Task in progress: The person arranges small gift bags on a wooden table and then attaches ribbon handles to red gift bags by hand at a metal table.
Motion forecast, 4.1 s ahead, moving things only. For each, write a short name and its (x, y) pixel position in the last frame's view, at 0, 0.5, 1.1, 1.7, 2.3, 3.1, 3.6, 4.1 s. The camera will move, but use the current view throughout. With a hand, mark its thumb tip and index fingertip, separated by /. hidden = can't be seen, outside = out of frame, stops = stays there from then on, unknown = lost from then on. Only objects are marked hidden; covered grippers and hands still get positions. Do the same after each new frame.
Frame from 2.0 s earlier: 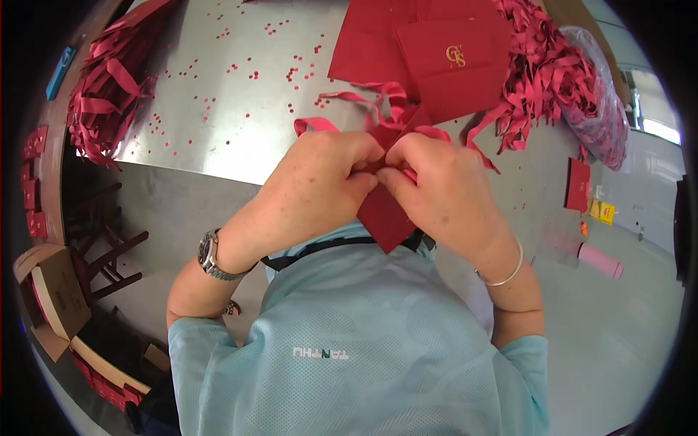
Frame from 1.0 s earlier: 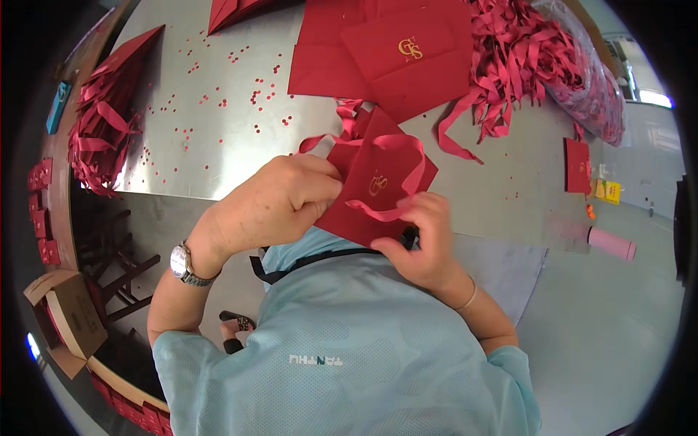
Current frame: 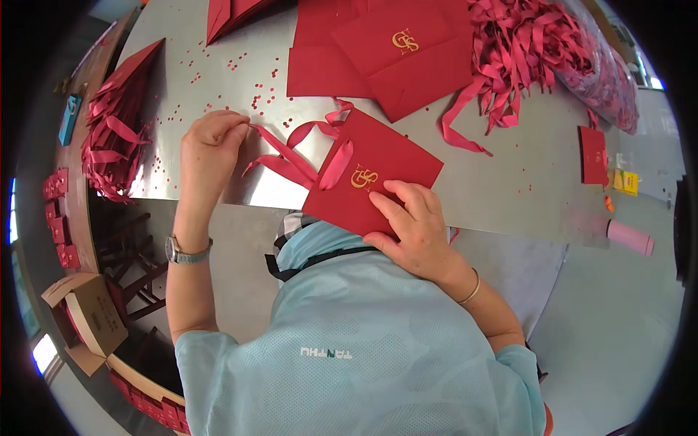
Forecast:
red gift bag with gold logo: (371, 174) (371, 176) (369, 177) (364, 179) (609, 167) (595, 159) stops
pink-red ribbon handle: (337, 166) (338, 166) (335, 169) (351, 168) (635, 170) (624, 158) stops
red gift bag with gold logo: (404, 52) (404, 52) (404, 52) (404, 52) (404, 52) (408, 54) (394, 91) (394, 172)
pink-red ribbon handle: (448, 123) (448, 123) (448, 123) (448, 123) (448, 123) (450, 119) (490, 176) (469, 151)
left hand: (241, 128)/(244, 118) (328, 140)/(322, 127) (268, 116)/(270, 87) (320, 223)/(321, 233) (418, 189)/(422, 161) (376, 35)/(365, 10) (355, 56)/(349, 42) (368, 135)/(379, 115)
right hand: (371, 239)/(377, 196) (371, 239)/(378, 197) (371, 239)/(374, 197) (377, 252)/(387, 207) (615, 200)/(618, 190) (467, 150)/(467, 135) (513, 214)/(513, 213) (478, 104)/(489, 88)

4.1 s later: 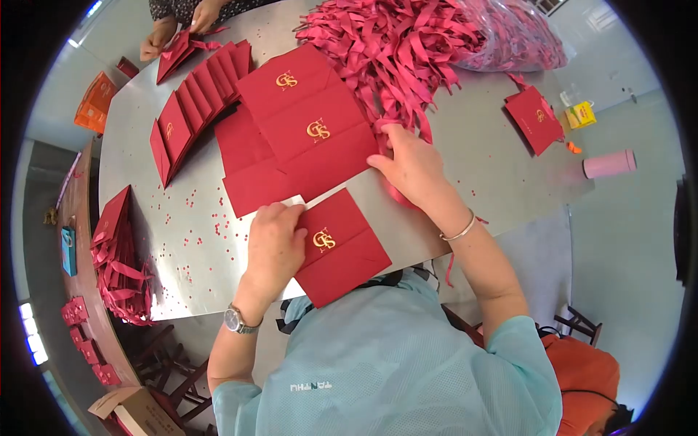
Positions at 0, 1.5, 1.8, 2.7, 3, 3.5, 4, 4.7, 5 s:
red gift bag with gold logo: (336, 246) (318, 266) (314, 269) (316, 278) (310, 276) (313, 277) (318, 276) (316, 276) (322, 287)
pink-red ribbon handle: (397, 194) (409, 238) (399, 239) (335, 242) (330, 246) (332, 247) (329, 240) (327, 242) (327, 249)
left hand: (301, 230)/(302, 211) (309, 241)/(313, 234) (305, 245)/(308, 240) (299, 252)/(306, 238) (285, 242)/(292, 241) (299, 244)/(301, 240) (263, 215)/(271, 219) (287, 269)/(280, 260) (302, 286)/(298, 278)
right hand: (382, 154)/(387, 132) (338, 251)/(337, 245) (325, 243)/(323, 236) (308, 243)/(303, 229) (305, 253)/(307, 237) (307, 265)/(313, 238) (325, 252)/(315, 236) (326, 259)/(315, 233) (304, 234)/(306, 224)

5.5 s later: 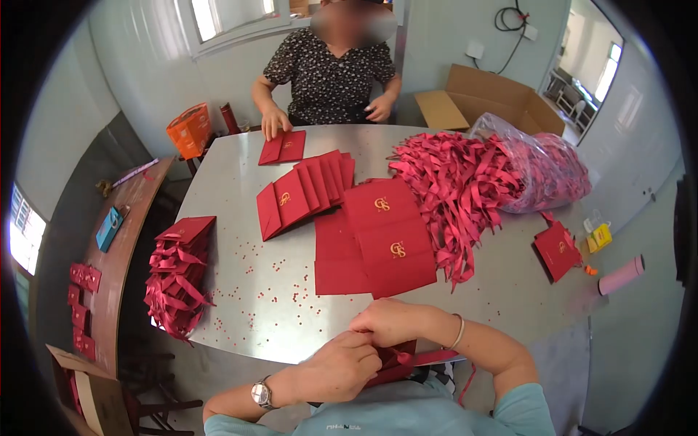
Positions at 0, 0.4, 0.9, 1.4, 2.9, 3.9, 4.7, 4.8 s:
red gift bag with gold logo: (389, 358) (392, 358) (357, 326) (353, 352) (355, 348) (342, 353) (336, 351) (335, 347)
pink-red ribbon handle: (409, 358) (413, 374) (372, 287) (368, 297) (363, 313) (354, 314) (346, 309) (347, 309)
left hand: (372, 371)/(370, 366) (381, 387)/(376, 383) (321, 303)/(318, 300) (305, 320)/(301, 316) (330, 350)/(340, 328) (324, 352)/(329, 336) (317, 341)/(323, 335) (317, 341)/(325, 335)
right hand: (365, 337)/(362, 335) (370, 333)/(369, 331) (443, 296)/(438, 298) (416, 285)/(381, 275) (352, 344)/(351, 338) (341, 348)/(339, 349) (331, 343)/(328, 327) (331, 343)/(327, 325)

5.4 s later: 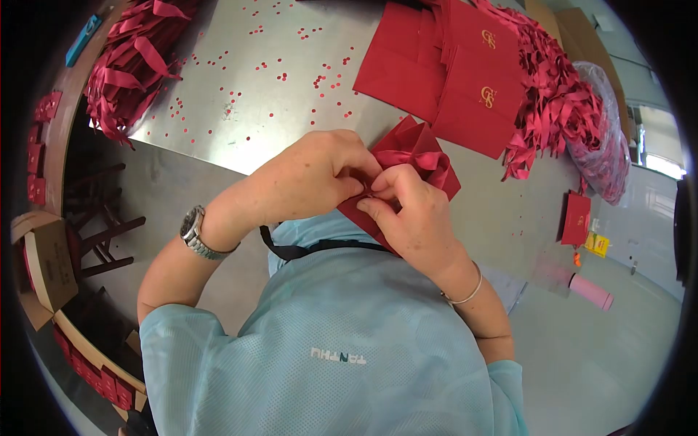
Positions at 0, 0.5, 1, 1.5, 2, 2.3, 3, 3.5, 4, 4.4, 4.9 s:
red gift bag with gold logo: (395, 185) (406, 183) (402, 188) (400, 183) (398, 182) (408, 183) (409, 184) (404, 182) (403, 180) (400, 184) (417, 187)
pink-red ribbon handle: (425, 161) (429, 158) (435, 187) (431, 182) (387, 167) (316, 143) (382, 165) (366, 162) (369, 162) (360, 166) (387, 161)
left hand: (355, 182)/(366, 176) (350, 183)/(358, 181) (345, 184)/(355, 184) (342, 185)/(349, 183) (277, 138)/(293, 121) (401, 172)/(398, 155) (353, 149)/(363, 137) (308, 129)/(314, 128) (339, 122)/(340, 115) (324, 104)/(323, 101) (370, 162)/(366, 159)
right hand: (361, 200)/(379, 186) (413, 218)/(423, 192) (435, 180)/(436, 177) (402, 216)/(444, 169) (386, 222)/(433, 166) (389, 220)/(423, 171) (396, 221)/(421, 182) (392, 221)/(410, 188) (394, 220)/(410, 191) (393, 221)/(409, 192) (408, 221)/(428, 191)

